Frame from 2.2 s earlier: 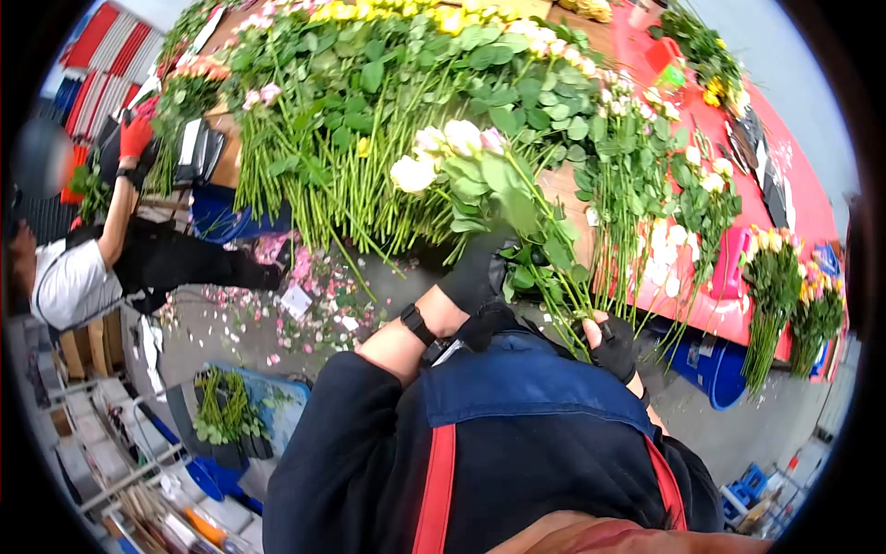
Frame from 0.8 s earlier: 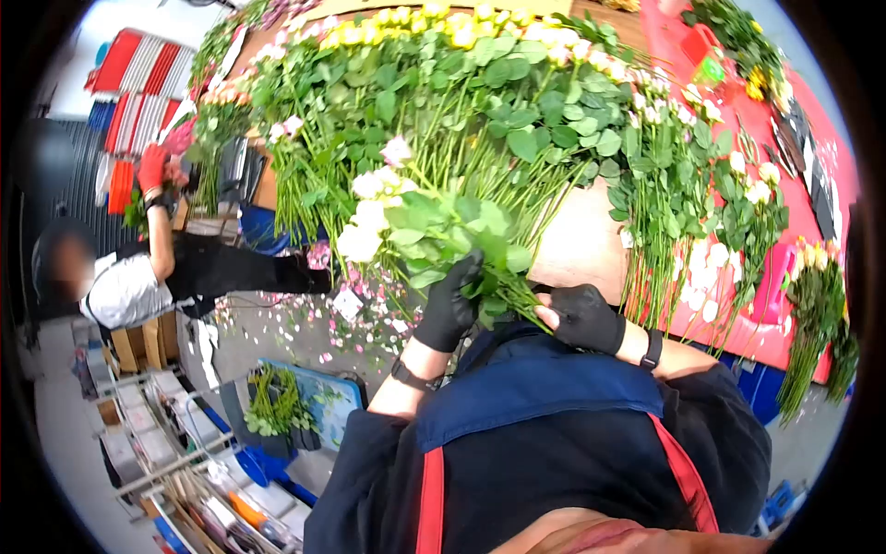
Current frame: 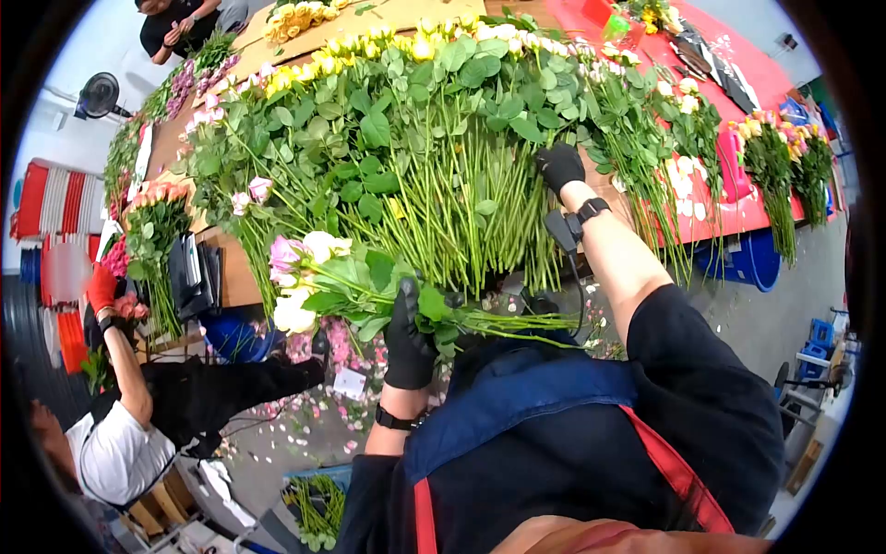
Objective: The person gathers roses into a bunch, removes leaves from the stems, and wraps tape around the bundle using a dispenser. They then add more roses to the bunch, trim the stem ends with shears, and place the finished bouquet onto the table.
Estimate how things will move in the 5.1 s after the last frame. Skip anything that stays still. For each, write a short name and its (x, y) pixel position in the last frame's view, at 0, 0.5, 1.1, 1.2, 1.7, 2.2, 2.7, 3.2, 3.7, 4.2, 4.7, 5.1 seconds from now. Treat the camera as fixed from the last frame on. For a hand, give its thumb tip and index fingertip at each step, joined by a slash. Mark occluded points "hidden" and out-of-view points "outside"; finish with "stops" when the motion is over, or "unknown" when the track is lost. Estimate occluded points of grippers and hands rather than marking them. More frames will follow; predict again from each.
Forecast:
bunch of mixed-colour roses: (377, 294) (361, 285) (355, 282) (354, 282) (346, 317) (411, 346) (324, 315) (300, 330) (298, 362) (284, 375) (302, 344) (330, 319)
left hand: (399, 284)/(418, 280) (404, 295)/(422, 276) (396, 317)/(406, 292) (398, 318)/(405, 293) (394, 353)/(389, 327) (407, 374)/(412, 354) (357, 341)/(363, 319) (339, 356)/(336, 337) (331, 373)/(329, 357) (314, 383)/(307, 362) (329, 354)/(332, 341) (369, 342)/(385, 327)
right hand: (536, 152)/(548, 152) (576, 189)/(581, 181) (462, 339)/(461, 327) (455, 346)/(452, 332) (413, 154)/(437, 155) (437, 142)/(446, 142) (433, 244)/(449, 239) (370, 353)/(370, 349) (288, 289)/(307, 275) (304, 241)/(317, 231) (304, 275)/(312, 260) (378, 343)/(369, 327)

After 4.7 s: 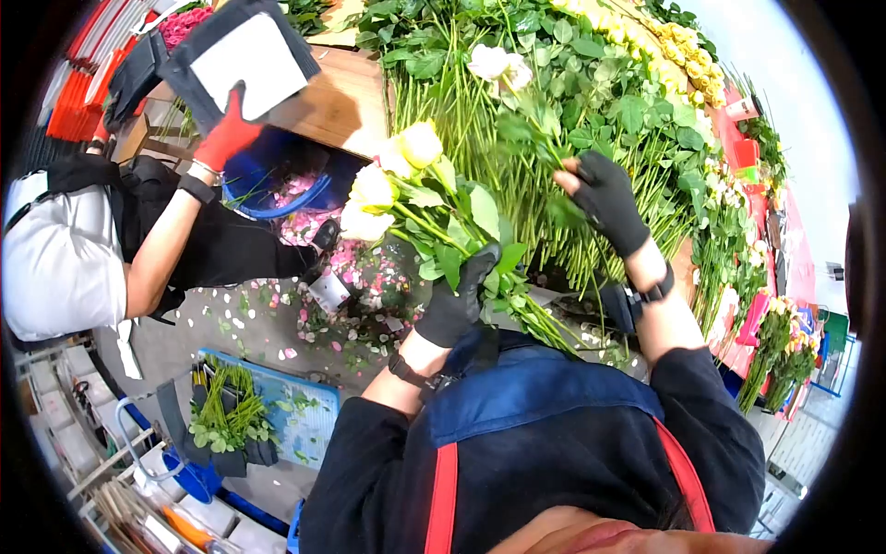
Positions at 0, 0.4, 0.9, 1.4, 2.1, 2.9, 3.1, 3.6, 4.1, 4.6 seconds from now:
bunch of mixed-colour roses: (451, 235) (542, 227) (645, 302) (714, 321) (720, 335) (733, 367) (727, 356) (737, 352) (731, 376) (731, 349)
left hand: (487, 266)/(495, 253) (601, 283)/(612, 278) (696, 358)/(694, 345) (753, 387)/(753, 378) (752, 372)/(752, 363) (762, 386)/(760, 374) (761, 381)/(760, 369) (755, 375)/(758, 363) (764, 396)/(758, 391) (759, 385)/(762, 379)
right hand: (559, 178)/(563, 170) (615, 290)/(619, 271) (699, 387)/(705, 378) (726, 409)/(735, 404) (767, 357)/(764, 357) (766, 361)/(771, 352) (751, 363)/(753, 357) (775, 376)/(770, 377) (759, 382)/(762, 376) (767, 406)/(775, 399)

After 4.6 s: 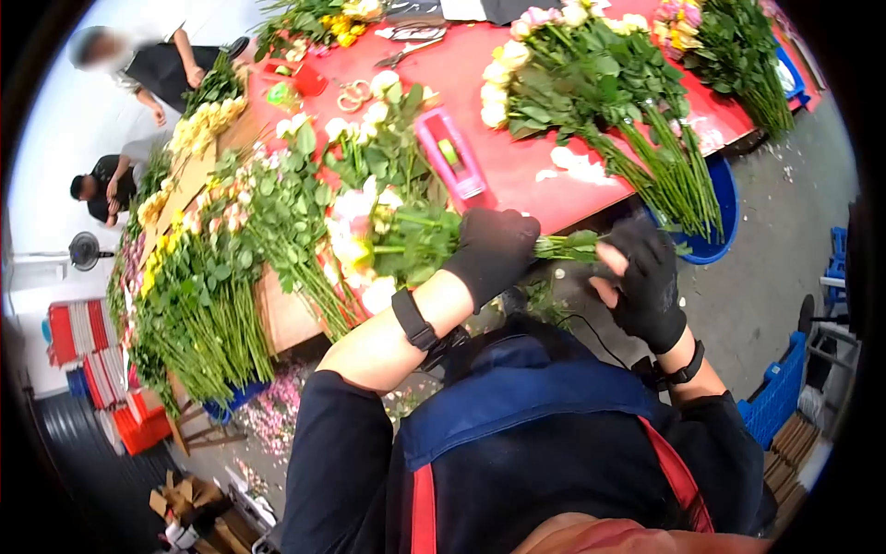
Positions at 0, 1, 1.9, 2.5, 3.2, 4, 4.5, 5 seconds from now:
bunch of mixed-colour roses: (464, 244) (586, 106) stops
bunch of mixed-colour roses: hidden (346, 187) (321, 235) (306, 238) (321, 234) (301, 171) (177, 205) (168, 253)
left hand: (532, 257)/(524, 239) (368, 213)/(356, 213) (333, 249)/(336, 252) (317, 254)/(325, 258) (329, 254)/(331, 256) (283, 241)/(287, 241) (175, 221)/(181, 222) (133, 359)/(138, 356)
right hand: (606, 274)/(599, 245) (467, 226)/(471, 225) (365, 281)/(381, 289) (357, 291)/(376, 290) (345, 249)/(367, 254) (350, 194)/(360, 200) (206, 203)/(209, 202) (142, 347)/(151, 343)

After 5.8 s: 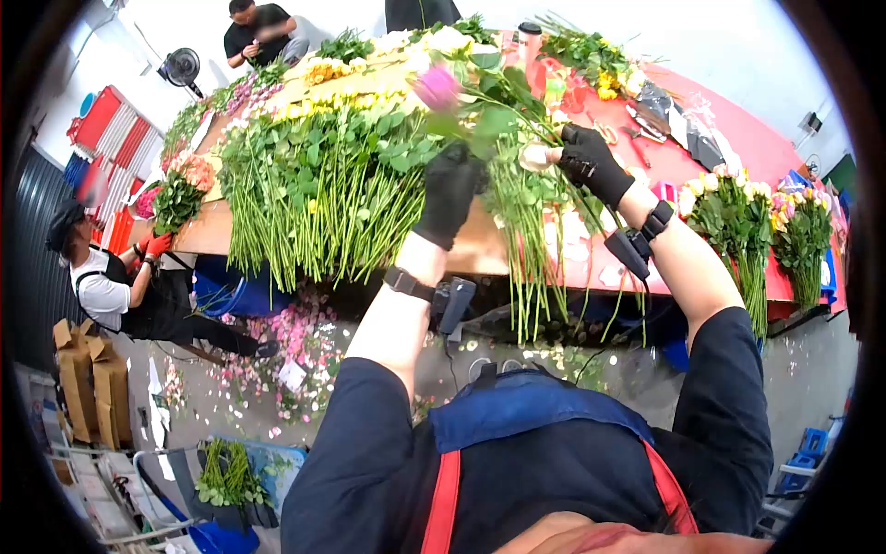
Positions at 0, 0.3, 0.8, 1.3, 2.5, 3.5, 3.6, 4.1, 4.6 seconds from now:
bunch of mixed-colour roses: (519, 118) (526, 105) (320, 190) (261, 205) (386, 193) (349, 212) (327, 216) (279, 239) (289, 228)
left hand: (480, 154)/(484, 154) (493, 175)/(500, 165) (357, 229)/(369, 222) (268, 239)/(271, 224) (400, 190)/(421, 195) (362, 217)/(377, 222) (342, 223)/(358, 223) (287, 232)/(304, 236) (298, 225)/(318, 228)
right hand: (550, 154)/(550, 149) (570, 171)/(564, 164) (383, 228)/(384, 217) (308, 236)/(307, 226) (528, 223)/(537, 218) (389, 271)/(395, 266) (372, 265)/(389, 267) (428, 191)/(437, 199) (390, 239)/(394, 236)

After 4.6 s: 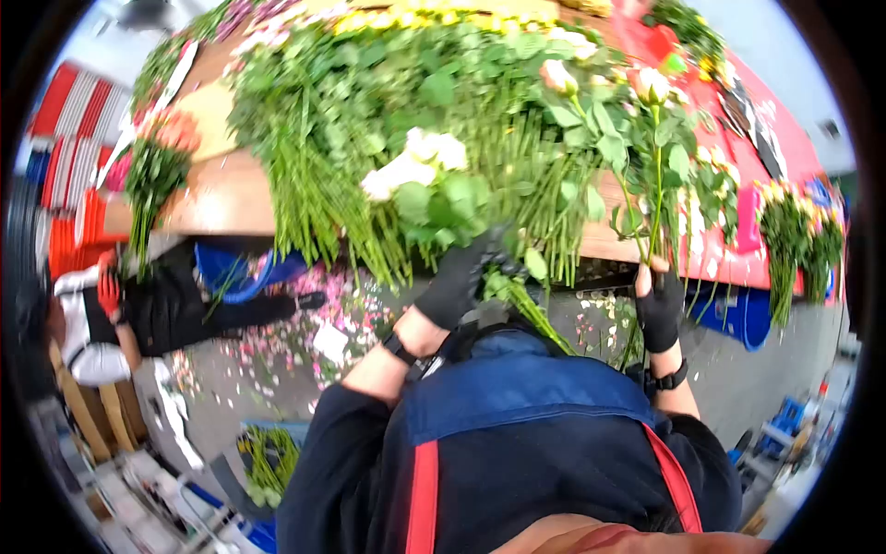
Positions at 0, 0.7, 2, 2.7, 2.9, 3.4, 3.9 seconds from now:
bunch of mixed-colour roses: (460, 229) (379, 245) (306, 261) (285, 284) (279, 286) (251, 293) (242, 314)
left hand: (494, 230)/(512, 230) (419, 260)/(439, 234) (326, 288)/(345, 275) (296, 288)/(315, 272) (293, 278)/(307, 269) (267, 292)/(288, 283) (255, 310)/(267, 297)
right hand: (641, 269)/(642, 264) (471, 308)/(469, 296) (383, 302)/(386, 293) (385, 323)/(378, 307) (458, 164)/(477, 167) (464, 79)/(493, 69) (308, 112)/(327, 101)

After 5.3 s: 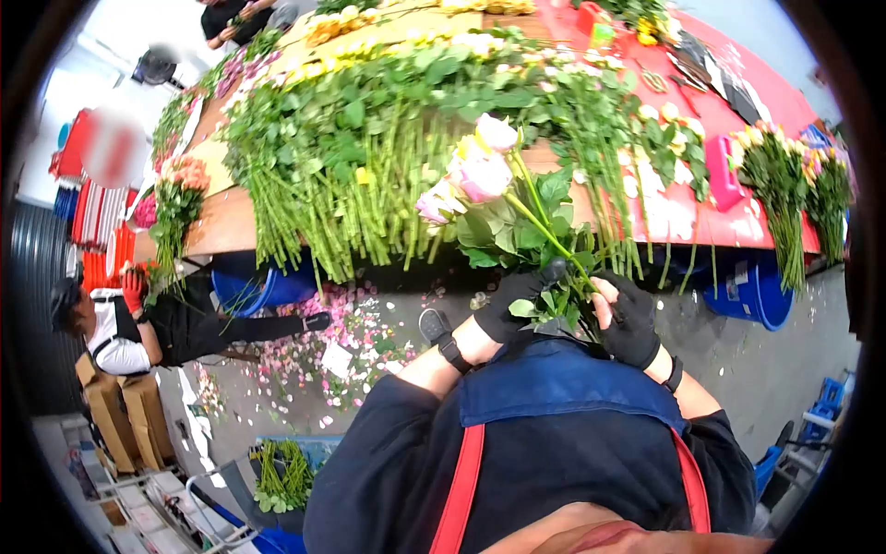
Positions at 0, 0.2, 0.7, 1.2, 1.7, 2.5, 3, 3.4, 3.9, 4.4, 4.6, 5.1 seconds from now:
bunch of mixed-colour roses: (523, 229) (613, 225) (682, 217) (717, 206) (738, 200) (769, 207) (741, 196) (760, 211) (768, 230) (797, 181) (786, 182) (785, 180)
left hand: (557, 263)/(569, 266) (629, 271)/(633, 284) (699, 263)/(707, 261) (739, 230)/(754, 214) (746, 216)/(736, 207) (775, 226)/(764, 215) (750, 205)/(746, 195) (769, 227)/(748, 220) (769, 250)/(757, 237) (818, 233)/(825, 223) (763, 232)/(763, 223) (681, 192)/(672, 194)
right hand: (597, 298)/(595, 281) (655, 302)/(659, 286) (680, 309)/(701, 278) (733, 264)/(732, 247) (757, 185)/(755, 185) (748, 220)/(750, 209) (748, 213)/(744, 221) (786, 226)/(779, 227) (770, 248)/(762, 236) (812, 239)/(818, 228) (804, 232)/(806, 225) (703, 216)/(707, 211)

